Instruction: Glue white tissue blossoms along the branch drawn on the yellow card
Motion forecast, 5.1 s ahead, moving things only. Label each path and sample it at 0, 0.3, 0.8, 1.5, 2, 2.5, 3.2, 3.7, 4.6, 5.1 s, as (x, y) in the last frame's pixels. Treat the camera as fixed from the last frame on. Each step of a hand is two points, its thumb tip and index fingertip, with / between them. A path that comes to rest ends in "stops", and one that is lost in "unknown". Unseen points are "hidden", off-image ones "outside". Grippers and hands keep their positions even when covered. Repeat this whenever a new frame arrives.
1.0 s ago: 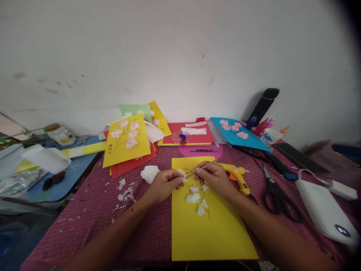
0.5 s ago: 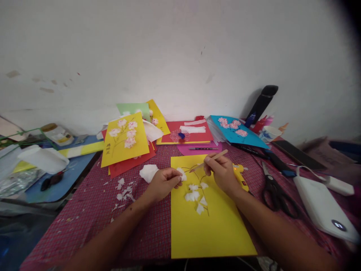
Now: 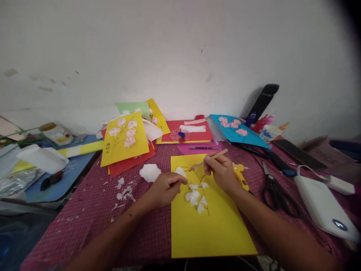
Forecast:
thin wooden stick: (209, 160) (207, 162) (205, 163) (205, 163) (205, 162) (204, 163) (201, 165) stops
white tissue petal: hidden hidden hidden hidden hidden (156, 171) (172, 174) (179, 172) stops
left hand: (179, 184)/(188, 183) (155, 160)/(157, 159) (152, 180)/(160, 174) (153, 177)/(158, 175) (153, 175)/(155, 177) (153, 171)/(152, 175) (168, 172)/(168, 179) (179, 171)/(181, 169) (180, 172)/(181, 170) (182, 175)/(180, 168)
right hand: (206, 158)/(207, 165) (204, 159)/(204, 165) (202, 160)/(204, 169) (203, 160)/(204, 169) (203, 161)/(203, 169) (202, 161)/(204, 170) (199, 165)/(197, 170) (198, 164)/(196, 165) stops

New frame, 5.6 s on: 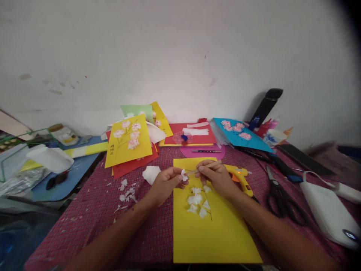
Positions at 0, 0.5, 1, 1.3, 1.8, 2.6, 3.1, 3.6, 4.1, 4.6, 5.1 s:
thin wooden stick: (202, 168) (203, 170) (203, 170) (203, 171) (202, 169) (202, 169) (203, 167) (202, 168) (205, 166) (211, 164) (209, 165)
white tissue petal: (184, 175) (183, 174) (184, 175) (184, 176) (187, 179) (185, 179) (186, 177) (186, 177) (186, 179) (192, 198) (192, 198)
left hand: (185, 176)/(184, 174) (184, 174)/(182, 173) (184, 176)/(183, 176) (184, 176)/(183, 177) (187, 178)/(185, 179) (185, 182)/(184, 176) (188, 184)/(187, 173) (187, 178)/(184, 179) (186, 177)/(184, 180) (186, 185)/(189, 187) (159, 173)/(164, 173)
right hand: (199, 167)/(197, 170) (199, 170)/(197, 170) (197, 171)/(197, 179) (198, 176)/(196, 178) (197, 170)/(197, 178) (200, 171)/(197, 170) (201, 167)/(199, 168) (198, 170)/(198, 171) (204, 165)/(204, 170) (207, 162)/(207, 165) (205, 163)/(206, 167)

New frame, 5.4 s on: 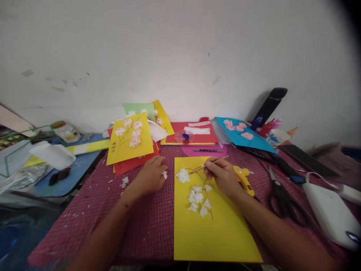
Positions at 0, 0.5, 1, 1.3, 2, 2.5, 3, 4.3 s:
thin wooden stick: (209, 165) (209, 165) (206, 169) (203, 170) (203, 170) (204, 169) (204, 168) (202, 172)
white tissue petal: hidden (164, 170) (170, 171) (179, 178) (180, 178) (182, 177) (182, 177) (186, 178)
left hand: (165, 174)/(167, 172) (164, 170)/(164, 172) (170, 167)/(169, 168) (179, 174)/(177, 176) (180, 179)/(181, 173) (182, 179)/(180, 173) (183, 180)/(180, 172) (185, 185)/(187, 177)
right hand: (207, 163)/(207, 166) (206, 163)/(206, 166) (204, 167)/(202, 166) (199, 172)/(197, 175) (197, 172)/(196, 177) (199, 171)/(197, 175) (199, 170)/(198, 174) (195, 175)/(197, 182)

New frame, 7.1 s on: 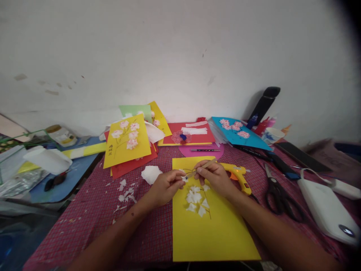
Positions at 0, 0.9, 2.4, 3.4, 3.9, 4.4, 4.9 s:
thin wooden stick: (201, 167) (200, 169) (199, 172) (207, 162) (211, 158) (219, 152) (215, 156)
white tissue petal: (184, 179) (185, 180) (184, 182) (176, 200) (176, 200) (182, 196) (182, 194)
left hand: (183, 183)/(185, 176) (184, 182)/(185, 182) (186, 184)/(184, 189) (171, 170)/(175, 169) (170, 201)/(174, 197) (179, 197)/(178, 199) (177, 194)/(178, 198)
right hand: (198, 169)/(196, 173) (197, 172)/(197, 179) (199, 173)/(197, 175) (212, 159)/(210, 159) (213, 157)/(211, 155) (216, 151)/(214, 152) (212, 155)/(211, 158)

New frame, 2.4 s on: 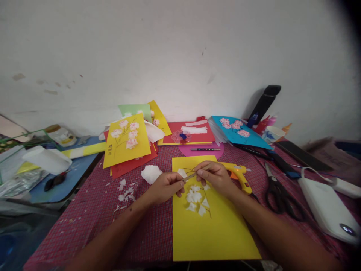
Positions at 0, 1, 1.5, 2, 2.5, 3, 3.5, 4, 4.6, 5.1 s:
thin wooden stick: (199, 172) (207, 162) (211, 157) (219, 151) (215, 155) (212, 157) stops
white tissue petal: (184, 181) (176, 200) (176, 200) (182, 195) stops
left hand: (186, 183)/(184, 188) (171, 170)/(174, 168) (170, 201)/(174, 197) (179, 197)/(178, 199) stops
right hand: (199, 172)/(197, 174) (212, 158)/(210, 158) (213, 156)/(211, 154) (216, 151)/(214, 152) (212, 154)/(211, 157) (208, 158)/(208, 160) stops

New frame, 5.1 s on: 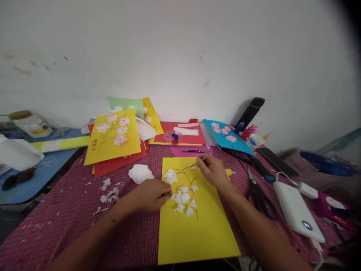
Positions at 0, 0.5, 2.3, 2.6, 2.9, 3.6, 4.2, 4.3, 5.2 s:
thin wooden stick: (201, 160) (203, 154) hidden (214, 161) (214, 161) hidden hidden hidden hidden
yellow hot glue gun: (228, 172) (228, 172) (228, 172) (226, 178) (226, 178) (237, 179) (228, 175) (225, 175) (216, 173)
right hand: (199, 160)/(197, 162) (201, 158)/(197, 154) unknown

